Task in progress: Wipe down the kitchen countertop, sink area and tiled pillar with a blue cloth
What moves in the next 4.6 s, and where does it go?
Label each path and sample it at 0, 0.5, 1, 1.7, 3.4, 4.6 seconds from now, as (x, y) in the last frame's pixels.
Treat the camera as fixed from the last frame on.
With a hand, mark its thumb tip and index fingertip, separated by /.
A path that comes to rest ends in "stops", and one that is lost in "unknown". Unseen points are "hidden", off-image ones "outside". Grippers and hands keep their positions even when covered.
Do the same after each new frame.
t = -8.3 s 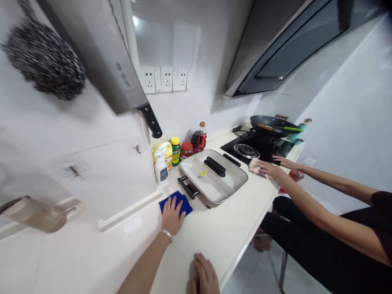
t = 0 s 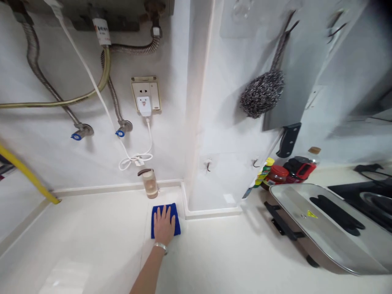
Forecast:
blue cleaning cloth: (165, 221) (172, 196) (173, 224) outside (252, 220) outside
left hand: (173, 217)/(171, 207) (178, 192)/(179, 187) (181, 225)/(180, 213) outside/(239, 273) (178, 246)/(175, 229) (176, 245)/(174, 229)

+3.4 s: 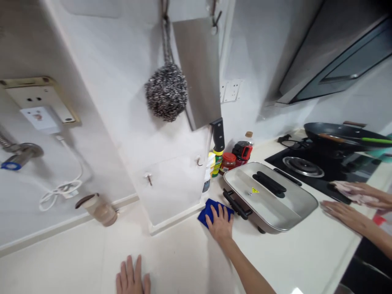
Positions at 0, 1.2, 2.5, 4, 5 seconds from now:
blue cleaning cloth: (214, 213) outside (281, 251) (214, 212) outside
right hand: (208, 216)/(213, 207) outside (274, 254)/(283, 241) (205, 215)/(209, 201) outside

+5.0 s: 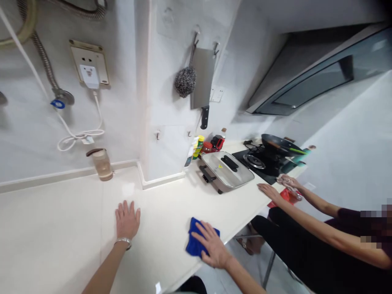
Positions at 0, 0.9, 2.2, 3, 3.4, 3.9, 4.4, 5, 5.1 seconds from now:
blue cleaning cloth: (200, 238) (212, 219) (194, 237) (208, 235) (212, 238) (213, 230) (200, 227) (184, 184) (183, 185)
right hand: (204, 254)/(192, 235) (206, 223)/(212, 213) (200, 250)/(189, 230) (219, 230)/(216, 216) (218, 226)/(209, 221) (224, 238)/(218, 231) (198, 223)/(203, 214) (181, 182)/(187, 179) (180, 183)/(186, 180)

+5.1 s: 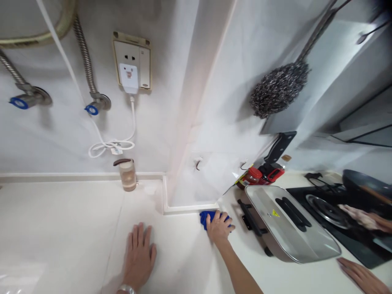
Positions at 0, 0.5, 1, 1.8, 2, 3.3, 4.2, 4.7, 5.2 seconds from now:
blue cleaning cloth: (214, 220) (201, 279) (202, 292) outside outside (239, 285) (230, 226) (229, 204) (233, 230)
right hand: (210, 216)/(219, 213) (200, 278)/(208, 262) outside/(212, 285) outside/(226, 278) outside/(205, 275) (229, 289)/(229, 265) (223, 224)/(225, 213) (223, 203)/(225, 195) (224, 228)/(226, 216)

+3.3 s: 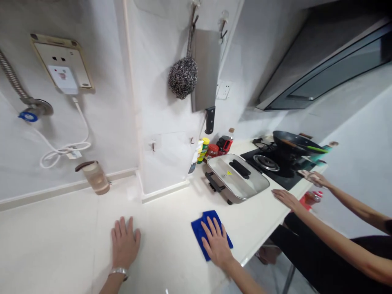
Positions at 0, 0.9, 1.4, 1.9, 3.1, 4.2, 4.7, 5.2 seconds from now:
blue cleaning cloth: (210, 234) (201, 196) (199, 180) (203, 198) (161, 272) (112, 227) (125, 190) (128, 215)
right hand: (204, 240)/(202, 224) (195, 196)/(196, 188) (194, 180)/(195, 174) (196, 199)/(197, 190) (199, 264)/(198, 251) unknown

